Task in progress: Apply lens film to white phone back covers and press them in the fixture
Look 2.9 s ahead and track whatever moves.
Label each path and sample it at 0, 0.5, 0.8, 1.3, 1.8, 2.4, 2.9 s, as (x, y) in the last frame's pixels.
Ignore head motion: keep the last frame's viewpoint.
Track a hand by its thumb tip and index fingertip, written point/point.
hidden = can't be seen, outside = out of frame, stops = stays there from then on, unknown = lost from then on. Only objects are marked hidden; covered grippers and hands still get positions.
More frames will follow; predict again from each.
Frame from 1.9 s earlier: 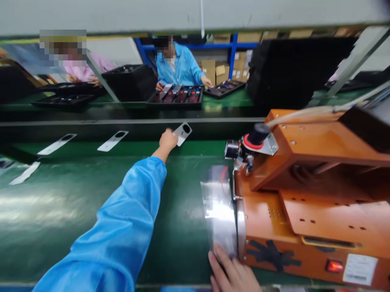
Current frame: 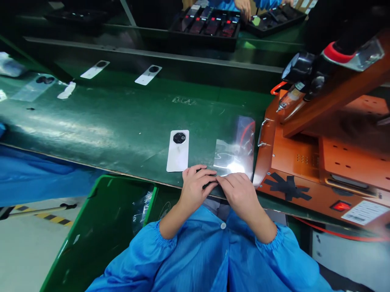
white phone back cover: (178, 150) (178, 150) (178, 150) (187, 155) (197, 165) stops
small clear lens film: hidden hidden (220, 183) (205, 143) (187, 150) stops
left hand: (216, 182)/(217, 179) (218, 182)/(221, 180) (225, 194)/(223, 175) (199, 188)/(189, 163) (204, 193)/(194, 170) stops
right hand: (221, 183)/(217, 178) (224, 186)/(219, 182) (228, 189)/(225, 185) (203, 147)/(205, 154) (191, 143)/(193, 149) stops

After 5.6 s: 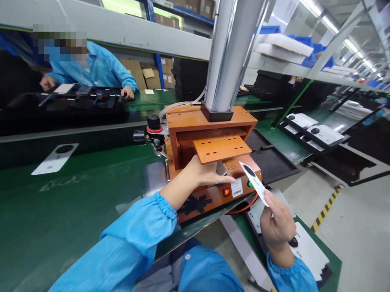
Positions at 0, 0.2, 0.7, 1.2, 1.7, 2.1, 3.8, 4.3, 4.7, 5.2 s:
white phone back cover: (256, 183) (246, 178) (213, 167) (204, 166) (204, 166) (210, 173) (210, 173) hidden hidden hidden
white phone back cover: (55, 159) (55, 159) (55, 159) (55, 159) (55, 159) (55, 159) (55, 159) (109, 150) (101, 144) (30, 255)
white phone back cover: hidden (221, 171) (198, 256) (204, 254) hidden hidden hidden hidden hidden hidden
left hand: (232, 180)/(225, 162) (214, 169)/(216, 161) (180, 276)/(192, 253) (195, 268)/(202, 266) (191, 241)/(197, 242) (194, 237)/(196, 241) (116, 192)/(122, 190) (114, 152)/(95, 152) (86, 148)/(82, 146) (29, 272)/outside
right hand: (267, 203)/(265, 198) (254, 194)/(251, 189) (225, 173)/(214, 169) (219, 176)/(210, 170) (222, 173)/(219, 166) (251, 199)/(249, 187) unknown

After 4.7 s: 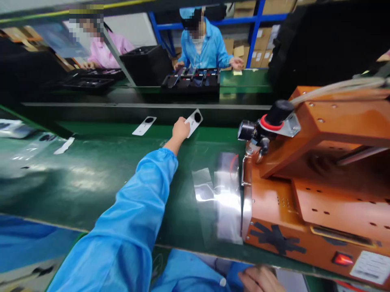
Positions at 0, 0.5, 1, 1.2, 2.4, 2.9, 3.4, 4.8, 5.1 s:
white phone back cover: (193, 122) (149, 189) (147, 192) stops
white phone back cover: (144, 126) (144, 126) (144, 126) (144, 126) (144, 126) (157, 122) (160, 123) (174, 232) (176, 230)
small clear lens film: hidden hidden (207, 215) (199, 206) (214, 246) hidden hidden (186, 208) (187, 208)
left hand: (187, 125)/(185, 123) (148, 200)/(136, 185) (208, 211)/(207, 197) (204, 209)/(205, 200) (212, 214)/(214, 189) (168, 119)/(164, 121) (155, 130)/(154, 124) (195, 265)/(194, 238) (197, 263)/(194, 240)

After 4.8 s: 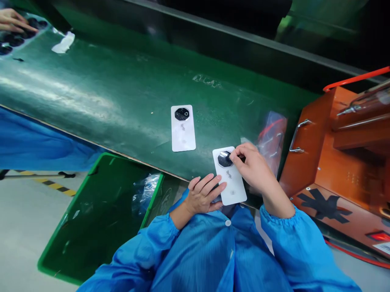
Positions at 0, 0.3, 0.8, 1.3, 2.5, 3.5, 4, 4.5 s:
white phone back cover: (229, 175) (228, 175) (229, 174) (230, 175) (231, 177) (230, 178) (235, 201) outside
left hand: (223, 205)/(225, 185) (223, 204)/(225, 187) (222, 204)/(223, 186) (223, 203)/(224, 187) (219, 198)/(222, 186) (216, 192)/(221, 190) (203, 197)/(212, 189) outside
right hand: (233, 155)/(233, 161) (234, 154)/(233, 159) (235, 153)/(234, 157) (235, 153)/(234, 158) (239, 189)/(237, 185) (232, 201)/(229, 196) (246, 228)/(238, 221) outside

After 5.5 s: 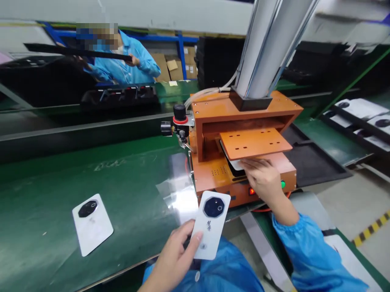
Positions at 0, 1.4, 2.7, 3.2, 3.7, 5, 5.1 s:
white phone back cover: (210, 225) (232, 235) (286, 247) (335, 276) hidden hidden hidden
white phone back cover: (236, 163) (234, 165) (241, 175) (241, 175) (241, 175) hidden hidden
small clear lens film: hidden hidden hidden hidden (161, 264) (144, 200) (144, 197)
left hand: (202, 233)/(205, 234) (212, 245)/(220, 242) (242, 278)/(252, 264) unknown
right hand: (247, 168)/(238, 163) (232, 150)/(232, 146) (296, 251)/(289, 248) (336, 276)/(341, 275) (282, 241)/(280, 233) (153, 221)/(148, 219) (151, 217)/(145, 215)

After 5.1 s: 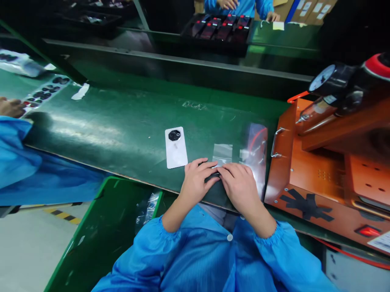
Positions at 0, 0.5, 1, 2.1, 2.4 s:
small clear lens film: (222, 156) (222, 158) (219, 160) (222, 156) (230, 165)
left hand: (217, 178)/(219, 170) (222, 177)/(224, 172) (215, 164)/(218, 158) (223, 170)/(223, 155) (216, 163)/(209, 144)
right hand: (223, 176)/(219, 171) (228, 177)/(227, 175) (233, 173)/(231, 172) (231, 169)/(228, 168) (241, 181)/(241, 181)

